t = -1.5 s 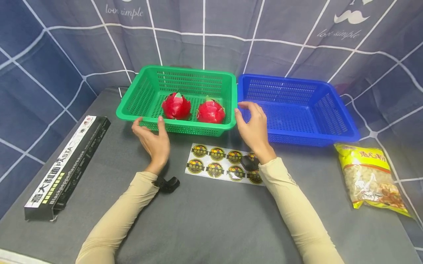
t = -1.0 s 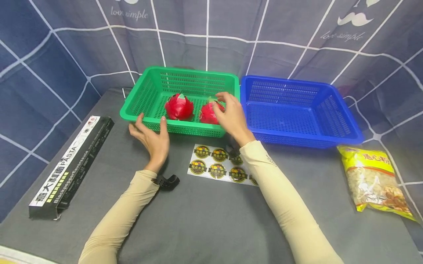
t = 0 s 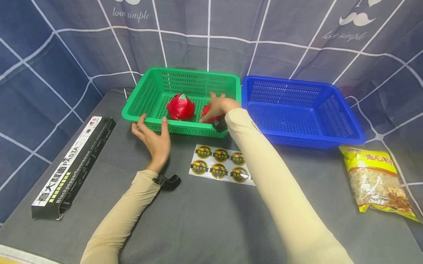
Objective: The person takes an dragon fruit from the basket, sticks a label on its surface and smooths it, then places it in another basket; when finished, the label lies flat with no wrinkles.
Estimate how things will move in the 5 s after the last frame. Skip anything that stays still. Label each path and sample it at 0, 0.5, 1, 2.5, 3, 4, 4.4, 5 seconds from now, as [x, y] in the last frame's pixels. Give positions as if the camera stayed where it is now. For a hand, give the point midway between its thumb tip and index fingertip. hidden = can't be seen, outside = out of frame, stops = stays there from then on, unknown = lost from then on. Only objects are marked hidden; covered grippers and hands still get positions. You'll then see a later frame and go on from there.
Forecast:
red dragon fruit: [209, 114] [210, 113] [210, 113] [214, 103] [218, 107] [213, 194] [210, 215] [209, 219]
right hand: [204, 104] [204, 108] [204, 112] [213, 100] [225, 105] [218, 201] [213, 225] [213, 226]

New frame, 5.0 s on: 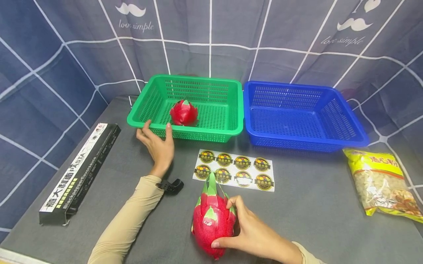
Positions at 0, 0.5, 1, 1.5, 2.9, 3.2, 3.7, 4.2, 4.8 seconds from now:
left hand: [155, 122] [155, 122] [155, 121] [159, 123] [214, 165] [214, 165] unknown
right hand: [218, 228] [219, 225] [217, 223] [224, 208] [250, 165] [248, 155] [244, 154] [246, 154] [241, 160]

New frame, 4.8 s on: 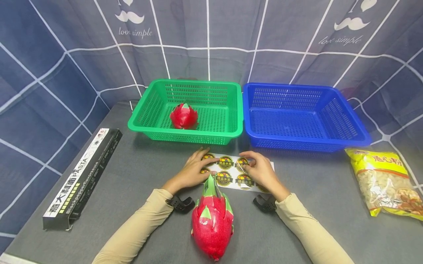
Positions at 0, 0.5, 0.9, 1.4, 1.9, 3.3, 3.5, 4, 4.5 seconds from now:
red dragon fruit: [213, 224] [213, 224] [213, 224] [213, 224] [212, 224] [224, 177] stops
round yellow and black sticker label: [243, 164] [242, 165] [242, 165] [240, 165] [236, 173] [236, 182] stops
right hand: [241, 161] [241, 165] [241, 164] [237, 166] [231, 174] [226, 178] [226, 179] [227, 177] [227, 175]

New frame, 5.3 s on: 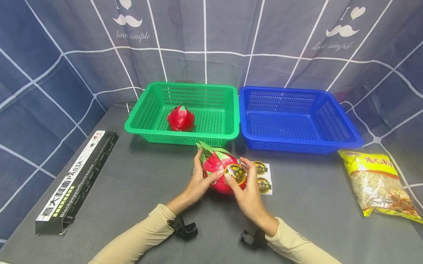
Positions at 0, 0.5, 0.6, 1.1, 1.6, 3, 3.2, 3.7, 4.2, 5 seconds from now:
red dragon fruit: [223, 172] [223, 171] [223, 171] [223, 172] [223, 172] [229, 187] [231, 192] [231, 196] [233, 194] [255, 176]
round yellow and black sticker label: [235, 175] [233, 175] [232, 175] [230, 176] [230, 177] [236, 201] [237, 207] [238, 211] [239, 212] [263, 197]
left hand: [209, 160] [209, 160] [209, 160] [209, 160] [208, 160] [221, 173] [224, 176] [227, 179] [227, 180] [225, 172]
right hand: [232, 168] [231, 167] [231, 167] [232, 166] [234, 165] [233, 176] [233, 179] [231, 188] [232, 190] [258, 169]

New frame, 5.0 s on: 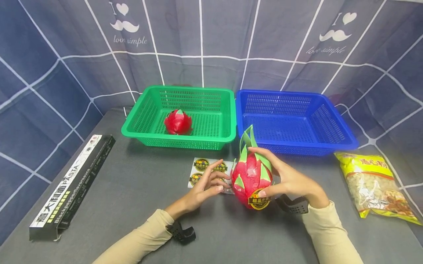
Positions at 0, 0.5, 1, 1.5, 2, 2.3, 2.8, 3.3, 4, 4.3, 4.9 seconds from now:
red dragon fruit: [252, 178] [276, 130] [263, 113] [259, 123] [257, 126] stops
round yellow and black sticker label: [260, 199] [275, 147] [261, 124] [258, 131] [257, 131] [257, 131] [258, 130] [258, 126] stops
left hand: [222, 175] [236, 159] [249, 140] [248, 137] [247, 136] [247, 136] [248, 139] [242, 150] [184, 145] [154, 134] [148, 132]
right hand: [255, 172] [282, 122] [265, 100] [258, 115] [256, 118] [257, 116] [258, 108] [261, 111] [243, 121] [224, 133] [191, 137]

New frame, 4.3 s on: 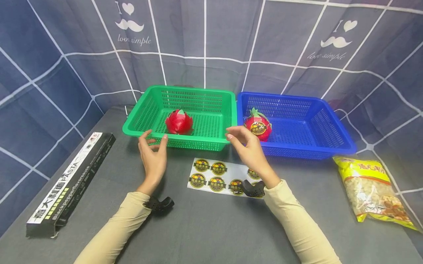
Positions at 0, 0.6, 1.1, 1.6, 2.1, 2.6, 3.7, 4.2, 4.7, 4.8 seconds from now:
right hand: [226, 134] [192, 136] [169, 123] [169, 105] [160, 102] [162, 111] [172, 117] [174, 120] stops

